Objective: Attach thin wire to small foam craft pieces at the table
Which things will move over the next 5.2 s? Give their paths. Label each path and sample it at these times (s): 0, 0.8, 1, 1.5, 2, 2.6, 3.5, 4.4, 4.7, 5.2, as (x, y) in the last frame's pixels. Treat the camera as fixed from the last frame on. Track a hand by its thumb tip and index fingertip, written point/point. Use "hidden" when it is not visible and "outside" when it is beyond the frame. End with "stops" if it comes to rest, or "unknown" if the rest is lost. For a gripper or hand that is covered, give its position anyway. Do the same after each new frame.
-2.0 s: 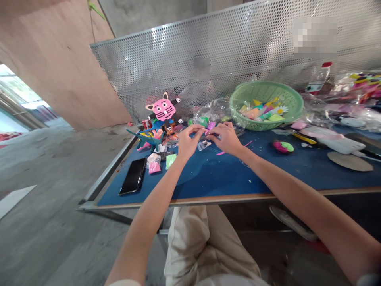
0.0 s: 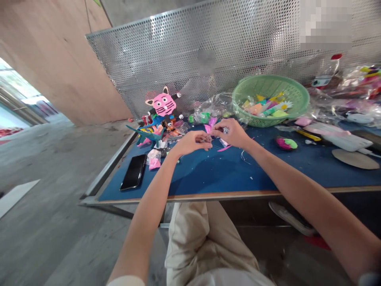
thin silver wire: (211, 133) (210, 133) (209, 133) (205, 137) (204, 132) (202, 133) (207, 131) (211, 132) (206, 129) (209, 135)
left hand: (213, 146)/(211, 142) (212, 142)/(214, 139) (211, 141)/(215, 138) (205, 137)/(206, 134) (202, 128)/(199, 125) (200, 126)/(195, 124) (206, 129)/(206, 130) (211, 136)/(212, 137) (200, 125)/(206, 129) (212, 138)/(209, 139)
right hand: (211, 131)/(212, 135) (210, 133)/(209, 136) (209, 133)/(209, 137) (208, 139)/(206, 141) (209, 134)/(207, 137) (207, 134)/(204, 137) (210, 131)/(208, 134) (212, 130)/(211, 134) (212, 129)/(210, 132) (211, 132)/(207, 135)

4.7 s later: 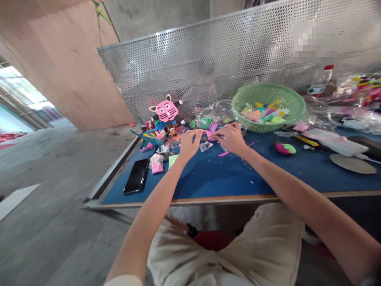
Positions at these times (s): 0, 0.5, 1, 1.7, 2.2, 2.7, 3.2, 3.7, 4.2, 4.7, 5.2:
left hand: (202, 130)/(208, 134) (213, 143)/(210, 143) (208, 140)/(207, 139) (209, 142)/(209, 140) (206, 140)/(211, 139) (206, 136)/(206, 134) (208, 134)/(209, 134) (209, 138)/(210, 139) (200, 128)/(204, 131) (209, 140)/(212, 139) (212, 141)/(209, 138)

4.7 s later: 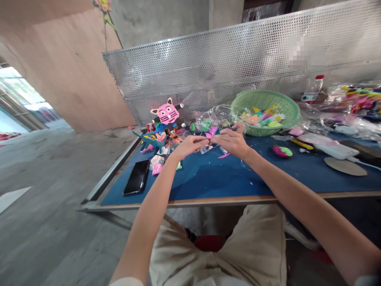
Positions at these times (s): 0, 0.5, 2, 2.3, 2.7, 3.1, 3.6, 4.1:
thin silver wire: (210, 141) (211, 140) (208, 142) (208, 145) (208, 142) (211, 137) (206, 146) (204, 149)
left hand: (210, 142)/(212, 141) (212, 143)/(209, 140) (210, 144)/(207, 142) (210, 147)/(210, 148) (208, 142)/(209, 142) (209, 138)/(210, 139) (208, 143)/(211, 148) (206, 143)/(207, 150)

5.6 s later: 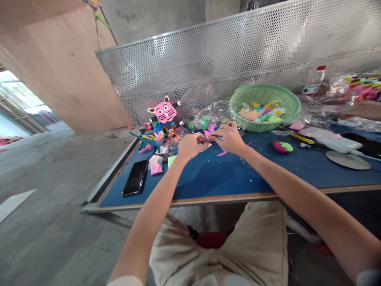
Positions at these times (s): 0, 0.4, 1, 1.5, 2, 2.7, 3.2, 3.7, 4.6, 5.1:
thin silver wire: (208, 138) (207, 139) (208, 139) (210, 134) (208, 133) (205, 144) (207, 136) (208, 135) (199, 136) (199, 134)
left hand: (209, 143)/(206, 141) (207, 140)/(206, 141) (209, 142)/(209, 139) (209, 136)/(208, 135) (206, 134)/(206, 133) (208, 146)/(209, 147) (206, 139)/(205, 138) (208, 139)/(207, 138) (189, 144)/(188, 138) (147, 169)/(134, 168)

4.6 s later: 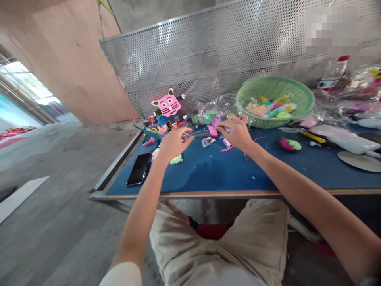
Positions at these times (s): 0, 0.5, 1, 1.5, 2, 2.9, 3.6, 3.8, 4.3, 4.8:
thin silver wire: (203, 130) (202, 129) (210, 104) (214, 114) (210, 127) (209, 125) (206, 134) (211, 122) (204, 119) (194, 116)
left hand: (192, 139)/(191, 132) (150, 162)/(138, 160) (151, 154)/(142, 149) (208, 130)/(208, 129) (204, 129)/(206, 130) (201, 130)/(202, 130) (199, 125)/(201, 126) (195, 122)/(201, 126) (182, 118)/(187, 114) (171, 114)/(177, 109)
right hand: (217, 126)/(214, 128) (214, 128)/(212, 128) (224, 115)/(223, 118) (224, 116)/(224, 118) (215, 128)/(216, 126) (219, 127)/(221, 122) (216, 132)/(216, 131) (220, 126)/(220, 126) (221, 123)/(220, 123) (216, 140)/(213, 136)

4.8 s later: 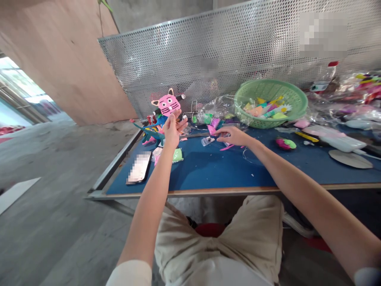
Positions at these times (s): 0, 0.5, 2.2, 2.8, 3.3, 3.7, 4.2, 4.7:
thin silver wire: (194, 116) (197, 136) (203, 142) (203, 142) (203, 142) (203, 142) (203, 142) (206, 140)
black smartphone: (139, 167) (139, 167) (139, 167) (134, 161) (166, 159) (183, 160) (190, 166) (189, 167)
left hand: (172, 113)/(178, 108) (173, 111)/(173, 106) (149, 167)/(136, 162) (136, 159)/(136, 159) (156, 151)/(167, 147) (165, 154)/(190, 148) (174, 156)/(200, 158) (173, 157)/(198, 156)
right hand: (216, 139)/(213, 135) (220, 139)/(217, 135) (222, 134)/(222, 135) (224, 135)/(222, 135) (225, 136)/(221, 135) (223, 134)/(221, 135) stops

